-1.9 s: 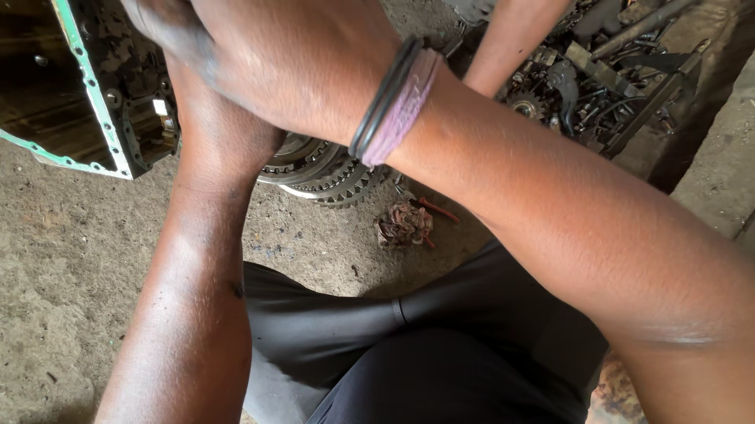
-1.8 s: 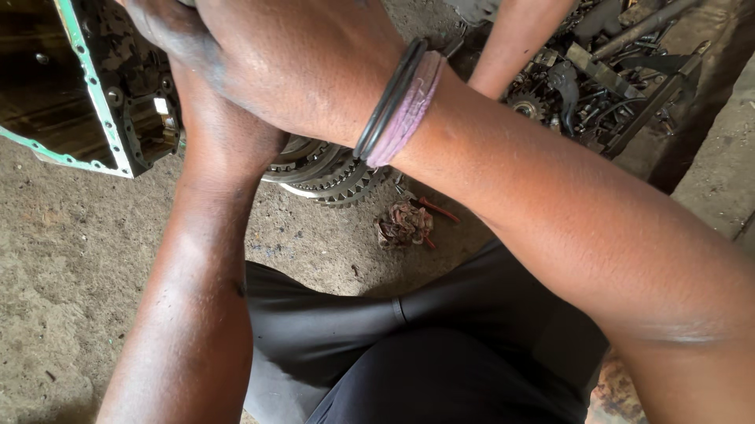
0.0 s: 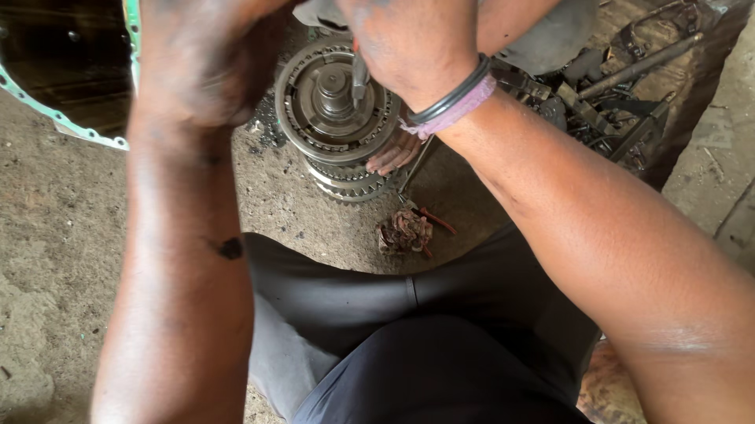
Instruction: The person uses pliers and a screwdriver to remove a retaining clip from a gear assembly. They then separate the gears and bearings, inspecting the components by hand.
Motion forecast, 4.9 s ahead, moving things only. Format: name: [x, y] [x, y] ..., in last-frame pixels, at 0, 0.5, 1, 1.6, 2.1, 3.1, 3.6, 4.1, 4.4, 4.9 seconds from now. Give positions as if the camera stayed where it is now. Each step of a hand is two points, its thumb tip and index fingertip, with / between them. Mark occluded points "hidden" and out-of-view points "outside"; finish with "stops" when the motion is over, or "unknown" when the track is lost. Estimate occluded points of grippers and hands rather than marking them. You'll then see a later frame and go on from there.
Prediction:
pliers with one red and one bare metal handle: [359, 65] hidden hidden outside outside hidden hidden hidden hidden hidden
right hand: [347, 11]/[346, 21] [352, 23]/[352, 23] [352, 37]/[353, 24] [283, 63]/outside [273, 68]/outside [311, 37]/[328, 28] [306, 74]/[336, 57] [332, 79]/[346, 56] [331, 88]/[342, 67] [328, 74]/[338, 60]

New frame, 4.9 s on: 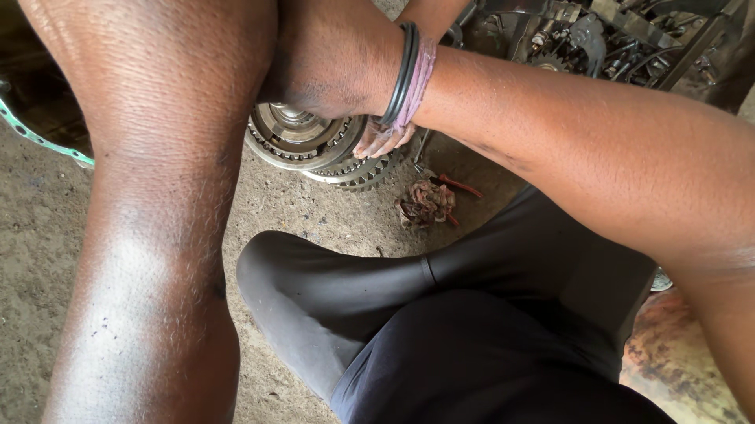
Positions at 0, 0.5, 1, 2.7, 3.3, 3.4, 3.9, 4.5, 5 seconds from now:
pliers with one red and one bare metal handle: hidden hidden hidden hidden hidden hidden [233, 14] outside [140, 44]
red-handled bent-tip circlip pliers: [445, 183] [445, 183] [445, 183] [445, 183] [445, 183] [445, 183] [445, 183] [433, 166] [436, 164]
left hand: outside outside outside/[253, 2] outside/[233, 2] unknown
right hand: [243, 81]/[251, 59] [241, 90]/[253, 72] [239, 82]/[258, 69] [222, 95]/[242, 71] [225, 42]/[225, 42] unknown

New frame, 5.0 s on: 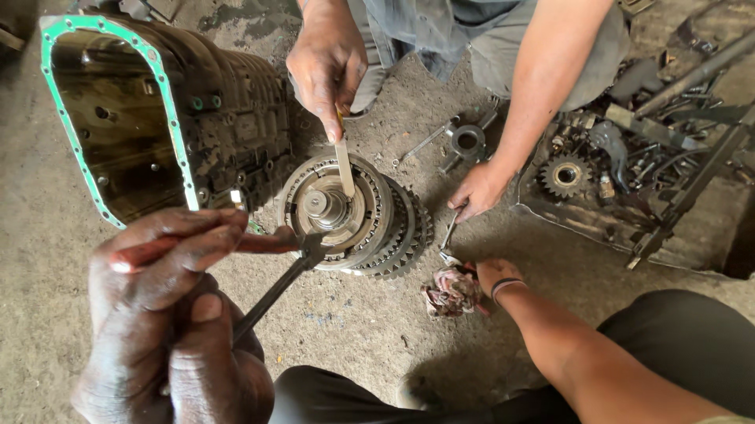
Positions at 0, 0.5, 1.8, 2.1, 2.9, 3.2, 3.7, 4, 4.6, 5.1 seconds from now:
pliers with one red and one bare metal handle: [257, 265] [226, 327] [412, 290] [376, 292] [227, 222] [237, 198] [257, 286] [260, 289] [262, 291] [266, 292]
red-handled bent-tip circlip pliers: [468, 271] [462, 274] outside [288, 389] [303, 232] [309, 212] [322, 200] [338, 198] [348, 207] [353, 211]
left hand: [190, 286]/[225, 259] [192, 339]/[220, 306] [439, 304]/[445, 293] [395, 300]/[401, 292] [252, 213]/[251, 205] [261, 196]/[257, 190] [267, 199]/[264, 195] [267, 200]/[264, 197] [265, 198]/[265, 199] [274, 194]/[277, 198]
right hand: [466, 264]/[470, 266] [501, 259]/[494, 256] [473, 322]/[460, 286] [485, 273]/[445, 235] [403, 141]/[414, 132] [406, 134]/[411, 105] [421, 150]/[426, 107] [443, 151]/[442, 123] [443, 155]/[441, 124] [448, 145]/[452, 125]

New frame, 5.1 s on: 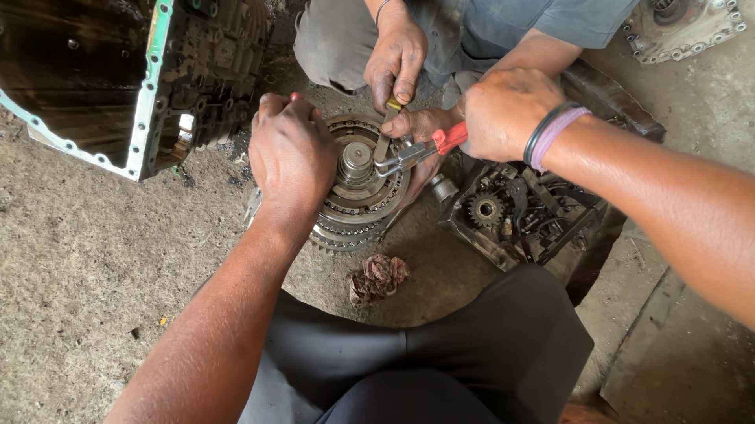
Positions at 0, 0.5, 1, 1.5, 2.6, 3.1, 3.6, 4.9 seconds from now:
pliers with one red and one bare metal handle: [254, 205] [254, 203] [257, 207] [260, 203] [266, 204] [269, 210] [271, 203] [303, 99]
red-handled bent-tip circlip pliers: [440, 141] [443, 148] [444, 158] [445, 145] [449, 136] [454, 143] [473, 21] [446, 153]
left hand: [312, 112]/[307, 118] [317, 114]/[308, 118] [315, 115]/[308, 119] [317, 116]/[311, 118] [319, 116]/[313, 112] [318, 132]/[313, 118] [328, 129]/[317, 116] [319, 108]/[313, 109]
right hand: [476, 137]/[480, 126] [473, 147]/[480, 138] [461, 159]/[475, 151] [469, 144]/[479, 130] [472, 113]/[477, 106] [470, 121]/[478, 114] [462, 53]/[484, 42] [470, 166]/[480, 152]

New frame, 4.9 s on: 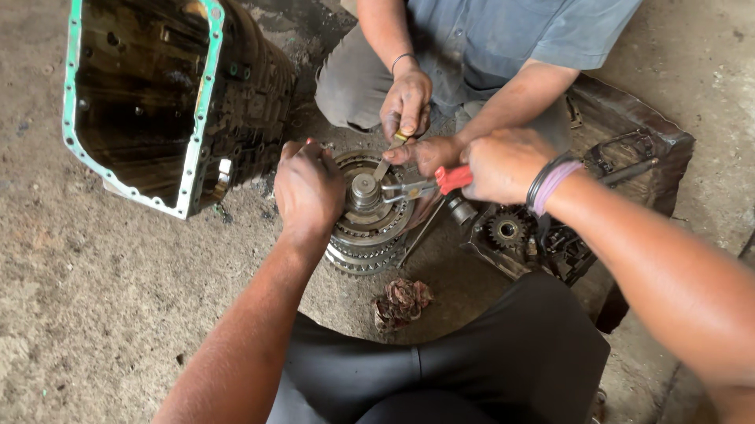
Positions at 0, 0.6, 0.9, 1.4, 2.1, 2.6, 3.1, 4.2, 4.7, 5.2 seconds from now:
red-handled bent-tip circlip pliers: [441, 181] [443, 163] [445, 163] [446, 160] [450, 184] [448, 175] [446, 172] [441, 176] stops
right hand: [464, 191]/[474, 178] [476, 151]/[474, 144] [467, 158]/[467, 141] [463, 156]/[467, 138] [463, 185]/[472, 171] [457, 164]/[469, 159] [454, 160]/[462, 153] [451, 139]/[464, 152] [451, 143]/[463, 152] [464, 176]/[467, 161]

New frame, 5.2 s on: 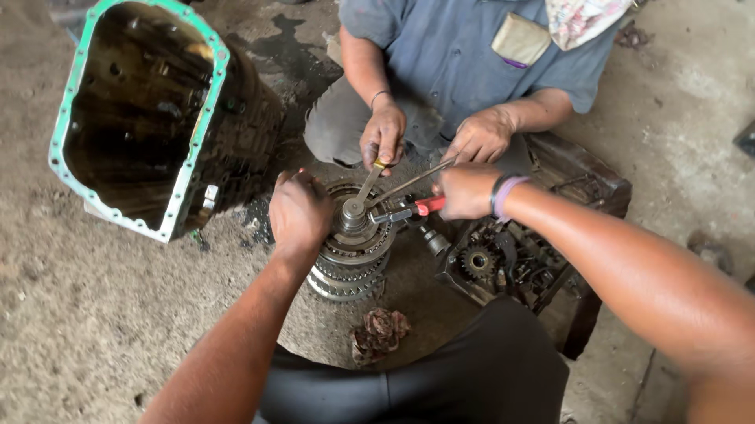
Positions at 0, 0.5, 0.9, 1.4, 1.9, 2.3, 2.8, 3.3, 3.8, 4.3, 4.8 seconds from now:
pliers with one red and one bare metal handle: hidden hidden [303, 174] [304, 208] [306, 241] [307, 269] [305, 274] [308, 275] [308, 274] [298, 254] [303, 263]
right hand: [445, 213]/[447, 200] [443, 193]/[439, 178] [448, 202]/[444, 186] [449, 203]/[447, 194] [448, 200]/[449, 196] [442, 198]/[445, 189] [438, 199]/[446, 190] [433, 198]/[448, 194] [444, 199]/[449, 194] [441, 210]/[444, 193] [439, 210]/[442, 188]

